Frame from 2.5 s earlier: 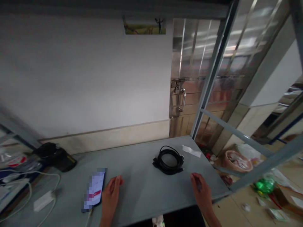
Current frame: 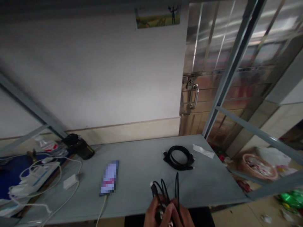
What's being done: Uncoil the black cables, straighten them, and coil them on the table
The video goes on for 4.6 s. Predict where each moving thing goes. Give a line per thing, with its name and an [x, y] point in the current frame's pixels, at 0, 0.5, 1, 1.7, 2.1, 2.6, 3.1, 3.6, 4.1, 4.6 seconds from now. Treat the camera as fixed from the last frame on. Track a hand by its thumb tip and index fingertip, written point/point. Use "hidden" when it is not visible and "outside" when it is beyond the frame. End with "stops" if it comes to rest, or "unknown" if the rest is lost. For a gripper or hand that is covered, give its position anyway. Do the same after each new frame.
black cable: hidden [167, 185] [174, 190] [158, 191] [147, 202] [148, 200] [150, 200] [145, 178] [145, 169] [145, 169]

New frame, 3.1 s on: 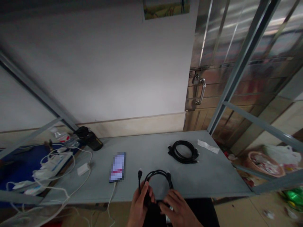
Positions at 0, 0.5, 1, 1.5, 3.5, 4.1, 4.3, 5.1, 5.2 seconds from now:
black cable: [157, 187] [151, 168] [151, 160] stops
black cable: [183, 151] [183, 151] [183, 151] [183, 151] [183, 181] [179, 184] [179, 184] [182, 181] [182, 181]
left hand: [148, 183]/[150, 184] [145, 183]/[144, 173] [153, 176]/[153, 173] [147, 172]/[146, 169] [153, 187]/[152, 177] [109, 186]/[110, 181] [113, 186]/[110, 179] [145, 188]/[144, 177] [147, 187]/[146, 177]
right hand: [160, 209]/[160, 207] [154, 179]/[150, 177] [180, 163]/[179, 155] [185, 164]/[184, 159] [218, 188]/[206, 186] [265, 190]/[250, 195] [260, 189]/[245, 192] [229, 193]/[221, 196] [225, 194]/[217, 196]

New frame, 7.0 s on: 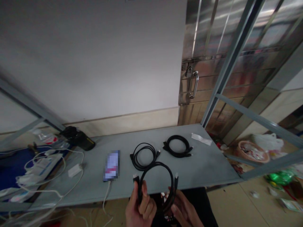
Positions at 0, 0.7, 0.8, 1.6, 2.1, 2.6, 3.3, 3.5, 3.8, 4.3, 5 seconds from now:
black cable: [156, 186] [159, 185] [158, 184] [145, 156] [143, 157] [141, 153] stops
black cable: [178, 146] [178, 146] [178, 146] [178, 146] [178, 146] [178, 146] [179, 145] [181, 144] [182, 144] [217, 127] [178, 165]
right hand: [174, 206]/[167, 190] [174, 194]/[170, 194] [171, 191]/[170, 193] [152, 160]/[153, 156] [154, 159]/[153, 159] [179, 157]/[178, 153] [183, 156]/[181, 155] [183, 155]/[180, 155] [183, 148]/[183, 152] [246, 131]/[235, 142] [210, 168]/[201, 176]

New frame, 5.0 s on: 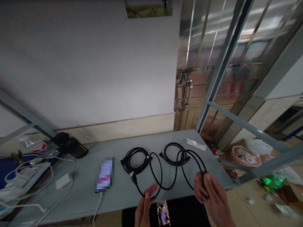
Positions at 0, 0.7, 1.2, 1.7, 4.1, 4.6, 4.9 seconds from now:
black cable: [174, 172] [170, 184] [170, 184] [165, 185] [136, 162] stops
left hand: [147, 194]/[154, 189] [100, 196]/[110, 194] [106, 196]/[116, 193] [118, 190]/[129, 189] [131, 170]/[124, 165] [140, 179]/[138, 170] [140, 178]/[140, 171]
right hand: [205, 174]/[197, 182] [236, 178]/[228, 176] [227, 177]/[218, 176] [195, 185]/[188, 179] [143, 166]/[145, 168] [167, 167]/[168, 160] [174, 167]/[173, 163]

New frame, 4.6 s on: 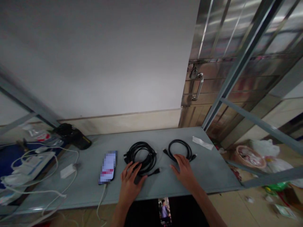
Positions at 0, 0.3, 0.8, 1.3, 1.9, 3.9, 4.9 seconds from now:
black cable: [179, 151] [179, 151] [179, 151] [179, 151] [181, 151] [175, 179] [163, 185]
left hand: [144, 175]/[142, 165] [143, 174]/[144, 167] [144, 171]/[144, 169] [142, 164]/[141, 163] [144, 175]/[144, 168] [109, 185]/[118, 180] [148, 183]/[155, 179]
right hand: [172, 165]/[172, 157] [178, 165]/[177, 161] [179, 163]/[177, 162] stops

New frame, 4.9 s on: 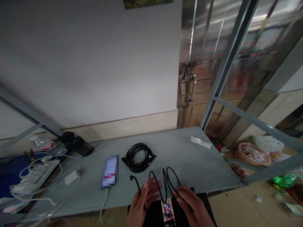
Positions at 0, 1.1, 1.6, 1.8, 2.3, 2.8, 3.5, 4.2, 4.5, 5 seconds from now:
black cable: [161, 185] [163, 191] [161, 188] [149, 175] [139, 158] [141, 158] [181, 162] stops
left hand: [146, 184]/[154, 180] [155, 201]/[161, 209] [154, 194]/[152, 195] [141, 179]/[142, 177] [130, 160]/[127, 153] [131, 162]/[131, 156] [138, 176]/[137, 171] [136, 176]/[136, 176] [135, 177]/[136, 179] [137, 180]/[138, 184]
right hand: [179, 201]/[174, 194] [170, 221]/[167, 218] [171, 206]/[168, 209] [160, 186]/[158, 188] [140, 173]/[138, 162] [139, 176]/[142, 167] [186, 177]/[186, 168] [190, 176]/[185, 166] [193, 177]/[188, 166] [192, 175]/[188, 167]

